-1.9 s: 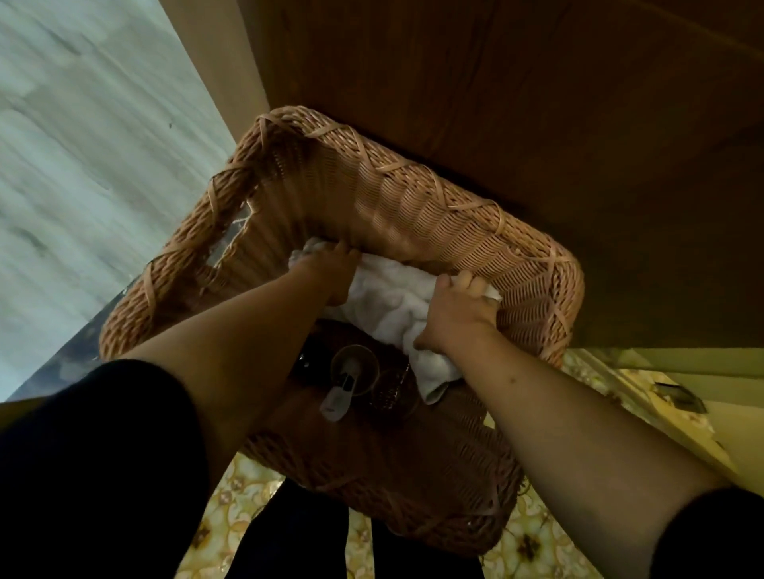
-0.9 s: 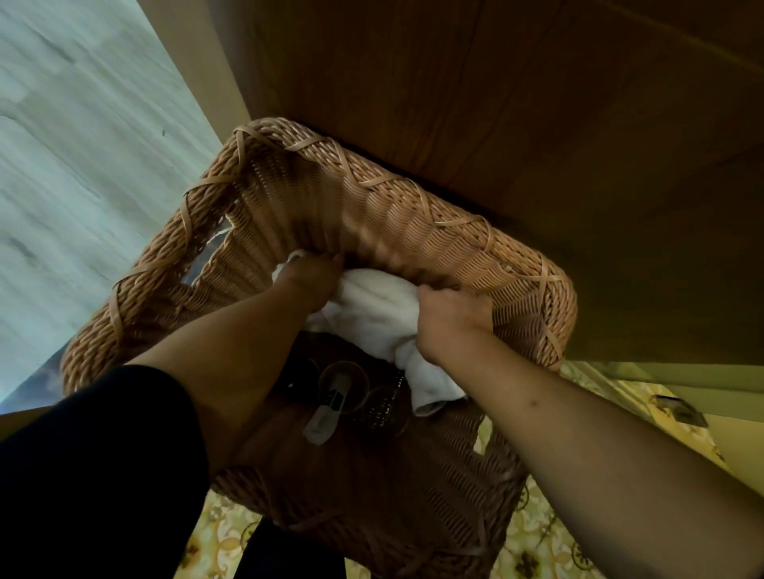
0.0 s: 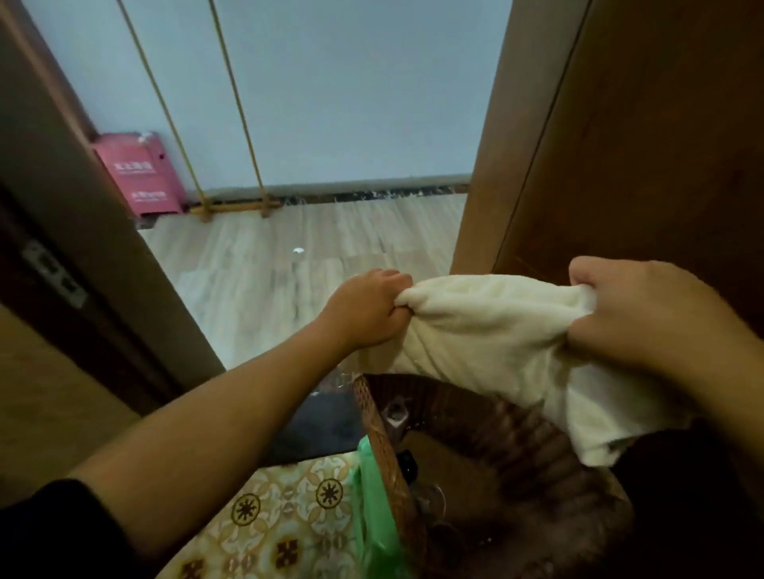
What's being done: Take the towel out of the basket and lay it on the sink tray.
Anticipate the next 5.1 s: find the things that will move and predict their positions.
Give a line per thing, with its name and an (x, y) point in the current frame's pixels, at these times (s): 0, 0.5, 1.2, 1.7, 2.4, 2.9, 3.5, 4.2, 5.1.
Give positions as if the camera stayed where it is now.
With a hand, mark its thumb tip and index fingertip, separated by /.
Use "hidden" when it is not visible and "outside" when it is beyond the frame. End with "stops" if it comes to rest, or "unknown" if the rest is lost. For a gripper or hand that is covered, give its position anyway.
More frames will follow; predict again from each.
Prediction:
white towel: (501, 340) outside hidden hidden outside outside outside outside outside
left hand: (410, 304)/(402, 308) outside unknown
right hand: (570, 325)/(585, 308) (85, 334)/(86, 291) outside outside outside outside outside outside outside

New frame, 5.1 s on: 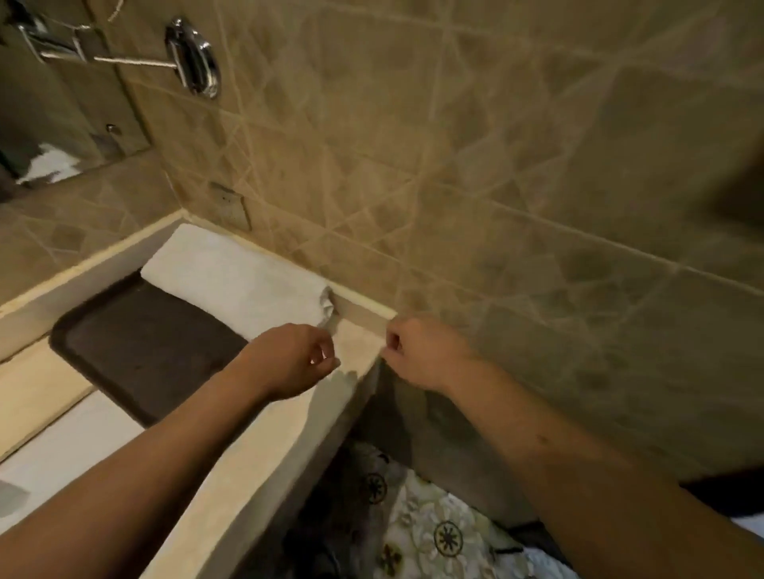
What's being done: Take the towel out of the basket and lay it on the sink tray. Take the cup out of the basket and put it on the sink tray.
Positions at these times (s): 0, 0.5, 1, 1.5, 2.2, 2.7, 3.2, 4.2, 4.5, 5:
left hand: (340, 358)/(331, 361) outside unknown
right hand: (381, 350)/(391, 354) outside unknown

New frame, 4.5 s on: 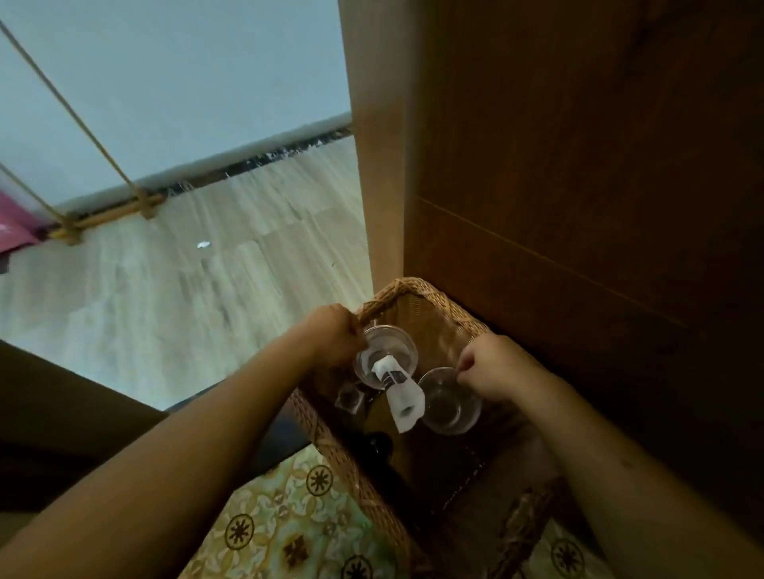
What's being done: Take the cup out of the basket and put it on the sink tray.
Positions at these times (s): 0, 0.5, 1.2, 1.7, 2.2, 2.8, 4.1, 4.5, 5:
clear plastic cup with toothbrush packet: (386, 357) (75, 470) outside hidden hidden hidden hidden hidden hidden
empty clear plastic cup: (449, 400) (161, 445) outside outside hidden hidden hidden hidden hidden
left hand: (366, 340)/(361, 343) (25, 458)/(29, 480) unknown
right hand: (457, 376)/(456, 378) (186, 402)/(184, 412) outside outside unknown

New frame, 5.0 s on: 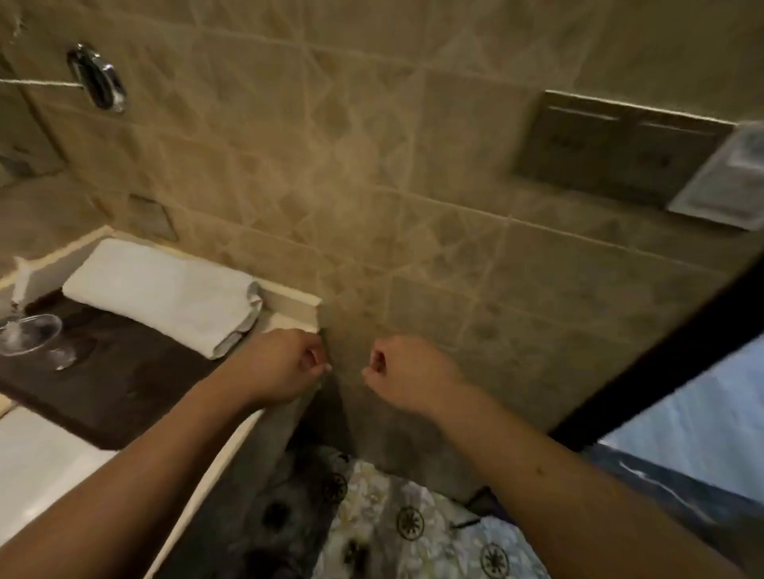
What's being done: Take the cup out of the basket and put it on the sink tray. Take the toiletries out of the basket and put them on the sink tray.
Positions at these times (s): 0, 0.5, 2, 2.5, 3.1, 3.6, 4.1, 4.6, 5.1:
left hand: (329, 366)/(323, 367) outside outside outside outside outside outside outside outside
right hand: (362, 370)/(378, 376) outside outside outside outside outside outside outside outside

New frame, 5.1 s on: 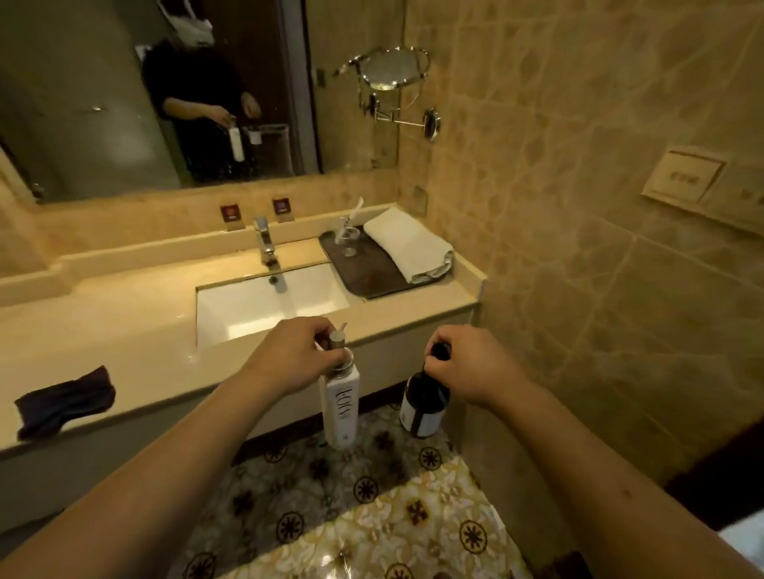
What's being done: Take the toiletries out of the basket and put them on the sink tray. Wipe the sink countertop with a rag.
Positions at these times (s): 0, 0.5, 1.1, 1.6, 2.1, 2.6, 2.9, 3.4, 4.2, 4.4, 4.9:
white pump bottle: (340, 400) (348, 298) (351, 250) (353, 250) (357, 253) (355, 251) (354, 247) (354, 247) (354, 247) (354, 247) hidden
dark pump bottle: (424, 402) (403, 295) (380, 262) (362, 263) (368, 269) (369, 272) (368, 273) (368, 273) (368, 273) (368, 273) hidden
left hand: (351, 353)/(339, 350) (354, 253)/(348, 251) (350, 213)/(345, 211) (349, 213)/(345, 212) (358, 213)/(354, 212) (358, 214)/(351, 210) (346, 227)/(340, 227) (314, 257)/(308, 259) (70, 435)/(56, 442) outside outside
right hand: (426, 359)/(427, 359) (400, 263)/(401, 261) (377, 233)/(378, 232) (357, 232)/(359, 231) (362, 237)/(364, 236) (362, 239)/(365, 235) (366, 232)/(370, 224) (330, 228)/(332, 230) (154, 384)/(163, 381) (109, 408)/(121, 405) (42, 398)/(52, 390)

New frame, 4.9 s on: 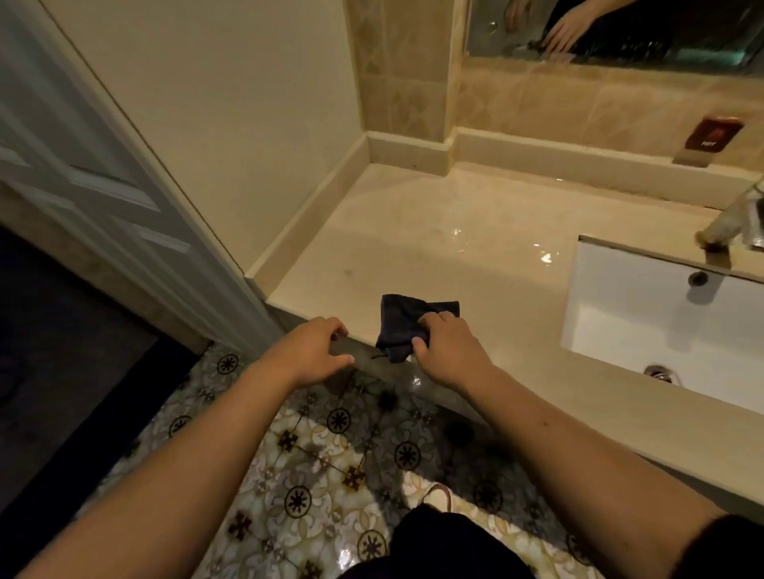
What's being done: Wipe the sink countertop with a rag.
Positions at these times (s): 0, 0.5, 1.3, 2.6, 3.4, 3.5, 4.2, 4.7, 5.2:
dark blue rag: (412, 324) (419, 334) (535, 327) (516, 334) (443, 284) (461, 301) (466, 220) (487, 303) (503, 236)
left hand: (354, 358)/(346, 334) (383, 338)/(375, 267) (378, 303)/(385, 238) unknown
right hand: (414, 337)/(420, 324) (387, 327)/(400, 304) (495, 303)/(525, 291) (477, 314)/(501, 300) (419, 268)/(420, 252) (435, 286)/(438, 269) (435, 206)/(447, 194) (448, 288)/(466, 268) (463, 219)/(484, 206)

